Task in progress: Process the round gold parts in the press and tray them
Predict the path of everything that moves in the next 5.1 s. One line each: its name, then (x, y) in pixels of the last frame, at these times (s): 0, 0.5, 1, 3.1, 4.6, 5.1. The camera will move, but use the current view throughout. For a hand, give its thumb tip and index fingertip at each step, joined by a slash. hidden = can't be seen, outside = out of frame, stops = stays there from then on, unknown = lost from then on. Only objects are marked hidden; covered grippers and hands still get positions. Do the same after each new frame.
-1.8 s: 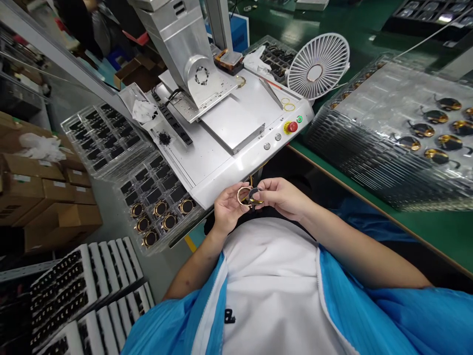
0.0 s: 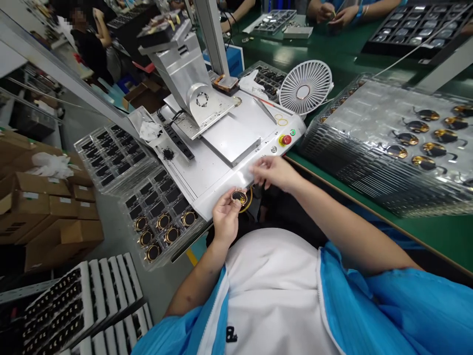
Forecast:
gold watch case ring: (164, 24) (164, 24) (164, 24) (164, 24) (288, 156) (269, 198)
gold watch case ring: (141, 224) (141, 224) (141, 224) (147, 207) (164, 11) (164, 11)
left hand: (240, 203)/(236, 190) (252, 213)/(232, 187) (255, 211)/(233, 186) (153, 217)/(156, 216) (213, 123)/(197, 87) (256, 213)/(253, 197)
right hand: (241, 172)/(255, 173) (247, 150)/(262, 155) (241, 206)/(254, 205) (232, 48)/(229, 27) (281, 161)/(285, 137) (270, 208)/(266, 177)

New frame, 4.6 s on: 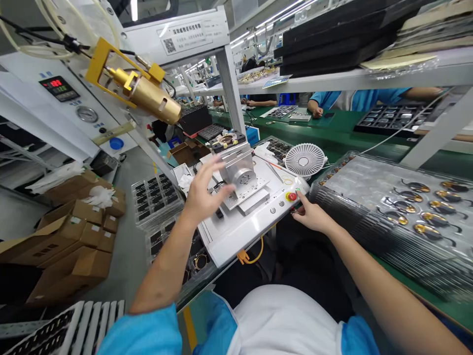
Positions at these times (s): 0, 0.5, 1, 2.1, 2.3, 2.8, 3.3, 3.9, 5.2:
gold watch case ring: (297, 210) (278, 249) (266, 258) (280, 270) (271, 272) (264, 273) (257, 273) (275, 273) (259, 260)
round black display disc: (419, 187) (419, 187) (419, 187) (283, 231) (269, 241) (267, 245) (259, 245) (268, 235) (262, 259)
left hand: (236, 188)/(229, 167) (266, 264)/(264, 246) (270, 264)/(265, 244) (284, 292)/(277, 242) (275, 291)/(271, 244) (265, 283)/(265, 246) (259, 285)/(256, 246) (286, 292)/(274, 246) (264, 277)/(255, 249)
right hand: (292, 214)/(295, 193) (280, 261)/(277, 228) (317, 221)/(317, 211) (286, 234)/(280, 217) (268, 242)/(264, 234) (271, 243)/(273, 247) (267, 191)/(273, 188) (264, 238)/(264, 237) (256, 263)/(269, 258)

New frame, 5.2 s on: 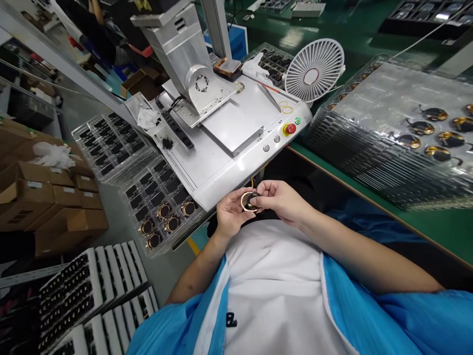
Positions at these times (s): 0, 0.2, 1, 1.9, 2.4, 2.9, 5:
gold watch case ring: (249, 201) (249, 203) (251, 204) (238, 193) (239, 196) (243, 196) hidden
round black display disc: (252, 200) (249, 203) (251, 204) (238, 193) (239, 196) (243, 196) hidden
left hand: (255, 216)/(244, 191) (256, 218)/(243, 192) (257, 218)/(244, 192) (240, 202)/(233, 187) (249, 208)/(232, 185) (253, 207)/(234, 184) (250, 205)/(248, 195)
right hand: (247, 205)/(260, 198) (248, 207)/(259, 196) (246, 205)/(257, 193) (239, 173)/(253, 170) (257, 124)/(268, 127) (259, 123)/(269, 128) unknown

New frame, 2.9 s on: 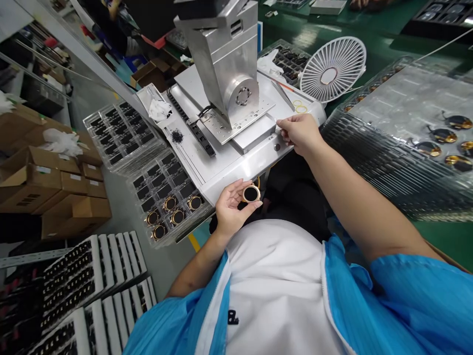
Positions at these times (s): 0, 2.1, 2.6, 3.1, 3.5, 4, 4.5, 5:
gold watch case ring: outside outside outside outside outside hidden (325, 143) (321, 133)
gold watch case ring: (171, 202) (171, 202) (170, 204) (165, 205) (130, 204) outside outside outside
left hand: (261, 205)/(243, 181) (258, 203)/(256, 193) (181, 216)/(174, 202) (170, 206)/(167, 198) (142, 200)/(133, 190) outside outside (244, 26)/outside

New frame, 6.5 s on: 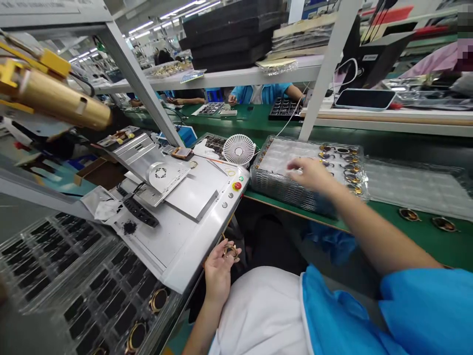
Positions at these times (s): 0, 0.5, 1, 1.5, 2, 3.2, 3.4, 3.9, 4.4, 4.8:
gold watch case ring: (231, 252) (236, 254) (250, 259) (235, 265) (226, 268) (237, 264) (232, 261) (226, 260) stops
round black display disc: (291, 179) (270, 200) (244, 227) (229, 240) (221, 244) (230, 238) (229, 241) (222, 260) (226, 260) (226, 261)
left hand: (232, 254)/(227, 240) (238, 258)/(233, 245) (256, 275)/(243, 234) (235, 273)/(231, 240) (227, 277)/(222, 244) (245, 273)/(240, 246) (241, 271)/(227, 244) (235, 273)/(220, 248) (238, 276)/(219, 252) (236, 274)/(218, 253)
right hand: (286, 177)/(285, 174) (305, 161)/(306, 157) (247, 226)/(236, 217) (235, 239)/(237, 244) (214, 188)/(218, 185) (228, 240)/(232, 238) (229, 242)/(236, 238) (223, 267)/(235, 250) stops

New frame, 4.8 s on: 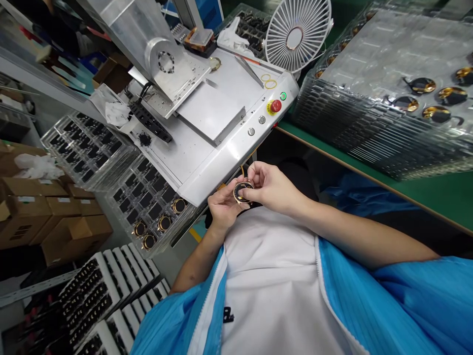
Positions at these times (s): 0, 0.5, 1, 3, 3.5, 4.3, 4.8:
gold watch case ring: (242, 192) (243, 194) (223, 183) hidden hidden hidden hidden
gold watch case ring: (179, 205) (179, 205) (179, 205) (179, 205) (180, 207) (165, 207) (91, 121)
round black display disc: (242, 192) (243, 194) (223, 183) hidden hidden hidden hidden
left hand: (249, 206)/(233, 182) (251, 209)/(234, 186) (228, 191)/(221, 175) (241, 209)/(239, 196) (193, 218)/(187, 207) (166, 215)/(174, 215) (100, 145)/(96, 135)
right hand: (239, 194)/(250, 180) (234, 198)/(252, 194) (227, 131)/(244, 133) unknown

